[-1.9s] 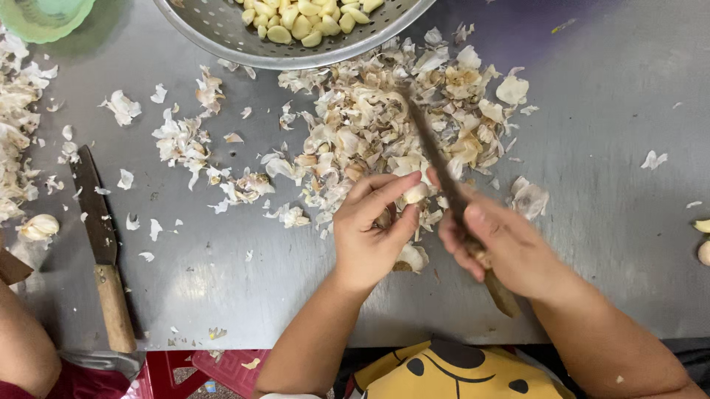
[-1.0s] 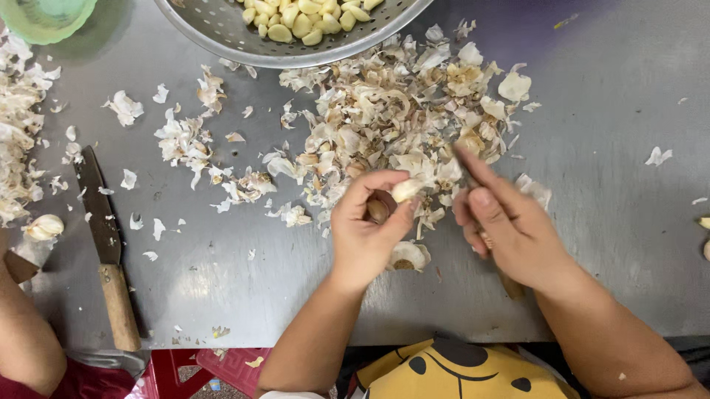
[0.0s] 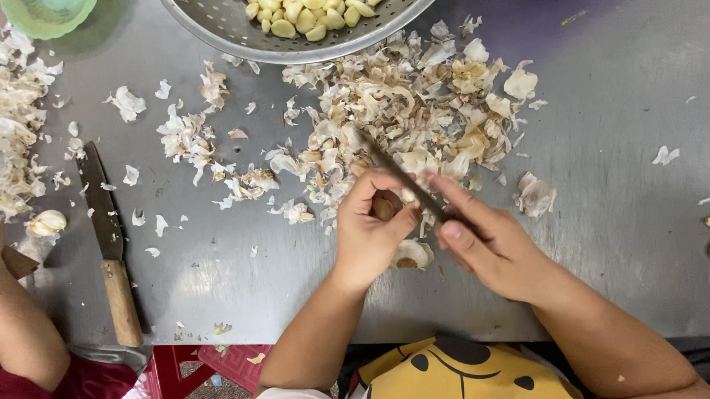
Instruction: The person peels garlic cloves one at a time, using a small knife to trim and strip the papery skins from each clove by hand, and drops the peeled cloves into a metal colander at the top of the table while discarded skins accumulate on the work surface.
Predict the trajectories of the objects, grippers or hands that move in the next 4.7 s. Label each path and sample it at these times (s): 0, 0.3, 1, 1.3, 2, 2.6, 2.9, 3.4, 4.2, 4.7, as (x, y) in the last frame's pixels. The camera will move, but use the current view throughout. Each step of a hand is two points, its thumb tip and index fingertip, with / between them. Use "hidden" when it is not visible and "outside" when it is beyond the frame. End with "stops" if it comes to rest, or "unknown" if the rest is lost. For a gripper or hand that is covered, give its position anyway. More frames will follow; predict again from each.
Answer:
long dark knife with a banded wooden handle: (435, 208) (473, 181) (456, 208) (457, 198) (488, 171) (452, 204) (456, 201) (451, 208) (455, 204) (447, 214)
plump garlic clove: (408, 193) (411, 189) (422, 203) (421, 187) (384, 179) (420, 186) (424, 198) (421, 194) (421, 190) (416, 190)
left hand: (417, 205)/(406, 188) (422, 202)/(407, 183) (419, 217)/(414, 195) (414, 194)/(415, 175) (393, 186)/(381, 166) (417, 197)/(414, 180) (425, 212)/(417, 192) (424, 210)/(416, 188) (413, 198)/(404, 188) (415, 202)/(401, 190)
right hand: (449, 227)/(432, 174) (484, 198)/(459, 154) (477, 211)/(444, 238) (483, 209)/(441, 185) (500, 180)/(484, 134) (470, 215)/(442, 173) (473, 212)/(431, 193) (473, 219)/(440, 183) (473, 220)/(436, 183) (470, 221)/(433, 190)

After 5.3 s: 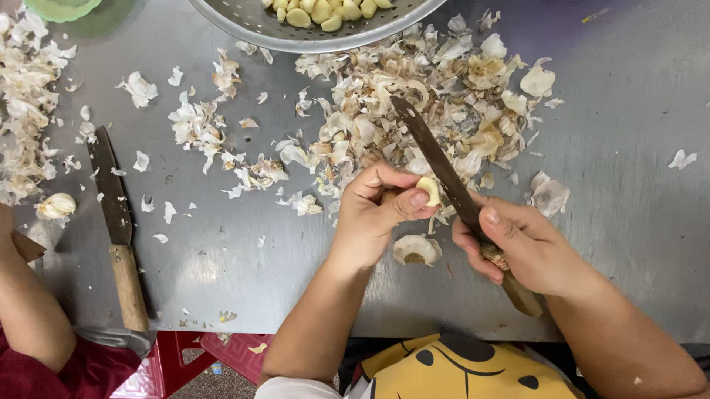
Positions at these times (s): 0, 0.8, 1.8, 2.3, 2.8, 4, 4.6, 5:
long dark knife with a banded wooden handle: (466, 207) (478, 180) (457, 208) (493, 176) (471, 189) (468, 189) (470, 188) (459, 200)
plump garlic clove: (428, 190) (425, 172) (430, 191) (433, 190) (433, 183) (425, 182) (423, 175) (438, 185)
left hand: (418, 192)/(415, 181) (412, 178)/(417, 157) (418, 182)/(415, 185) (420, 196)/(435, 170) (428, 200)/(429, 173) (426, 194)/(422, 172) (423, 193)/(416, 172) (433, 195)/(430, 177)
right hand: (486, 211)/(443, 214) (491, 198)/(472, 152) (468, 224)/(446, 180) (505, 198)/(478, 151) (479, 213)/(461, 163) (485, 202)/(459, 161) (486, 206)/(465, 158) (475, 216)/(457, 163)

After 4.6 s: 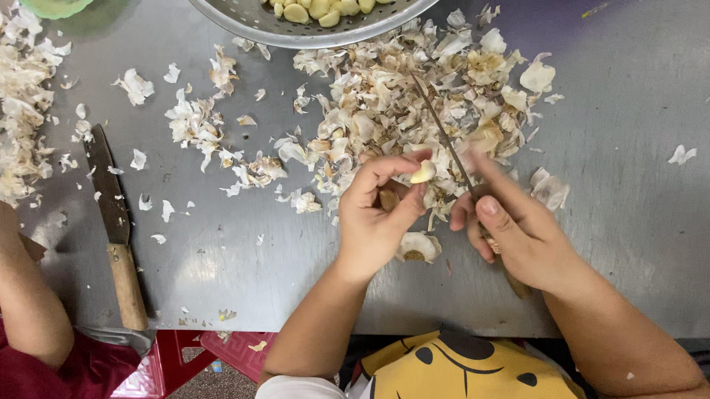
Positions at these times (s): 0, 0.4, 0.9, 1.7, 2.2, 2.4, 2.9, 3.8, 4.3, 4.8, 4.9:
long dark knife with a banded wooden handle: (469, 185) (459, 197) (465, 196) (466, 196) (454, 200) (482, 175) (483, 172) (455, 196) (458, 190) (457, 193) (461, 195)
plump garlic clove: (423, 172) (437, 182) (435, 175) (432, 174) (423, 183) (424, 172) (397, 114) hidden hidden hidden hidden
rounded garlic clove: (388, 199) (403, 204) (397, 199) (395, 199) (391, 201) (388, 200) (400, 190) (422, 173) (434, 179) stops
left hand: (422, 190)/(415, 169) (432, 192)/(430, 174) (432, 192)/(424, 175) (429, 190)/(422, 173) (426, 189)/(416, 172) (427, 187)/(417, 171) (393, 120)/(369, 117) (424, 188)/(428, 155) (424, 193)/(426, 168) (425, 186)/(430, 165) (423, 185)/(429, 161)
right hand: (486, 203)/(464, 155) (475, 213)/(456, 160) (483, 214)/(456, 164) (470, 212)/(448, 165) (461, 214)/(445, 167) (485, 196)/(468, 147) (495, 183)/(477, 137) (470, 215)/(450, 162) (473, 213)/(446, 168) (478, 210)/(447, 170) (480, 208)/(446, 171)

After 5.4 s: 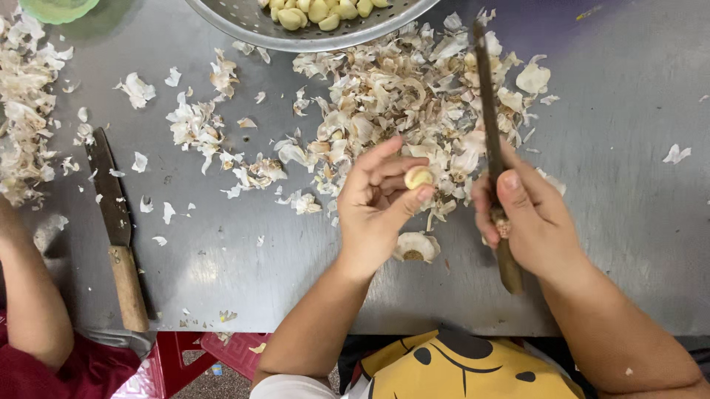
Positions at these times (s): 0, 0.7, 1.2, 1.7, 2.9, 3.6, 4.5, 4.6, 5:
long dark knife with a banded wooden handle: (495, 161) (471, 182) (460, 201) (487, 173) (458, 193) (494, 164) (463, 197) (483, 180) (498, 157)
rounded garlic clove: (418, 177) (435, 178) (441, 178) (426, 167) (432, 175) (420, 164) (434, 182) (442, 185) (398, 133)
left hand: (423, 193)/(405, 156) (436, 184)/(434, 163) (439, 187)/(435, 163) (423, 183)/(416, 164) (427, 192)/(417, 174) (414, 175)/(423, 151) (433, 198)/(432, 176) (435, 203)/(438, 176) (403, 140)/(390, 118)
right hand: (505, 182)/(482, 139) (483, 202)/(458, 161) (477, 210)/(451, 167) (507, 174)/(469, 146) (479, 209)/(444, 172) (496, 178)/(487, 138) (471, 201)/(447, 169) (501, 179)/(458, 157) (518, 155)/(488, 129)

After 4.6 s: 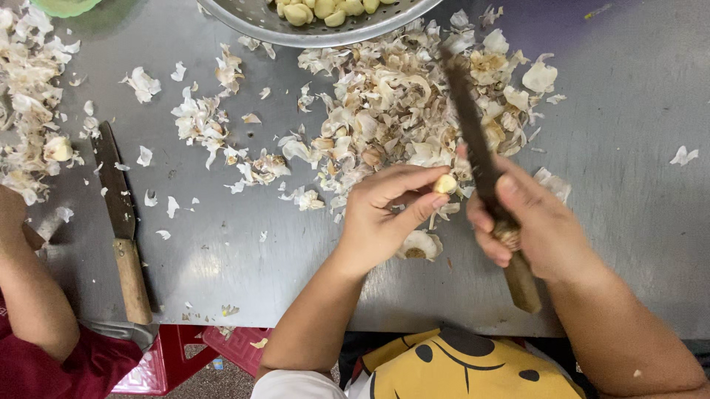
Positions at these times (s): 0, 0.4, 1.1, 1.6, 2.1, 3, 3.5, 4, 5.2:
long dark knife with a banded wooden handle: (487, 180) (502, 156) (503, 152) (485, 169) (487, 174) (477, 187) (482, 171) (478, 173) (491, 170)
rounded garlic clove: (445, 184) (402, 131) hidden hidden hidden hidden hidden hidden hidden
partial garlic bulb with papery skin: (419, 246) (419, 246) (438, 226) (468, 218) (410, 183) (445, 196) (455, 207) stops
left hand: (438, 201)/(442, 174) (407, 137)/(394, 116) (443, 244)/(440, 205) (462, 210)/(466, 196) (398, 163)/(432, 173) (459, 198)/(448, 177) (454, 204)/(462, 189) (453, 194)/(462, 188) (441, 198)/(466, 195)
right hand: (504, 178)/(461, 156) (522, 154)/(492, 128) (509, 166)/(481, 132) (474, 195)/(450, 168) (475, 197)/(454, 175) (458, 210)/(458, 178) (467, 193)/(455, 192) (465, 188)/(452, 188) (467, 193)/(461, 195)

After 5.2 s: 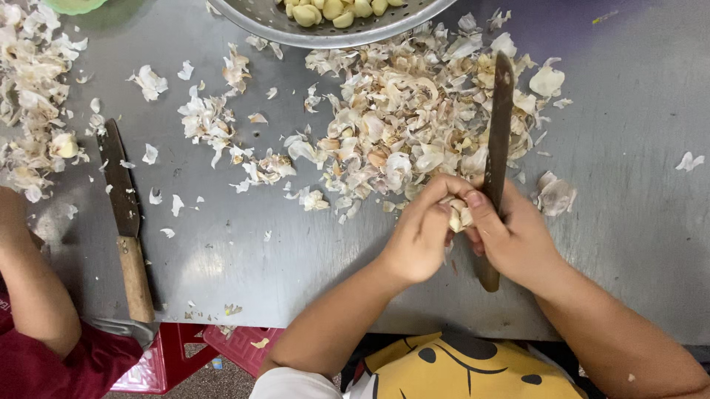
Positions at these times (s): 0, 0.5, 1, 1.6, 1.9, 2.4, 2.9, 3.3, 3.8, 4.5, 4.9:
long dark knife with a banded wooden handle: (495, 173) (508, 169) (518, 156) (495, 171) (487, 182) (471, 184) (470, 180) (461, 196) (453, 195) (427, 191) (436, 202)
partial garlic bulb with papery skin: (458, 214) (434, 220) (438, 206) (421, 195) (413, 191) hidden hidden hidden hidden hidden hidden
small slender garlic clove: hidden (484, 208) (478, 199) (443, 174) (450, 169) (447, 166) (441, 174) hidden hidden hidden hidden
left hand: (445, 200)/(469, 197) (428, 191)/(451, 202) (478, 208)/(475, 192) (436, 174)/(452, 158) (446, 178)/(444, 163) (443, 178)/(440, 170) (446, 183)/(436, 168) (439, 180)/(435, 167) (429, 187)/(436, 168) (418, 184)/(423, 195) (430, 196)/(436, 200)
right hand: (471, 196)/(464, 198) (487, 184)/(474, 189) (491, 178)/(482, 183) (487, 186)/(494, 135) (499, 177)/(458, 178) (482, 190)/(458, 195) (469, 197)/(457, 159) (457, 205)/(451, 160) (449, 209)/(447, 171) (527, 11)/outside outside

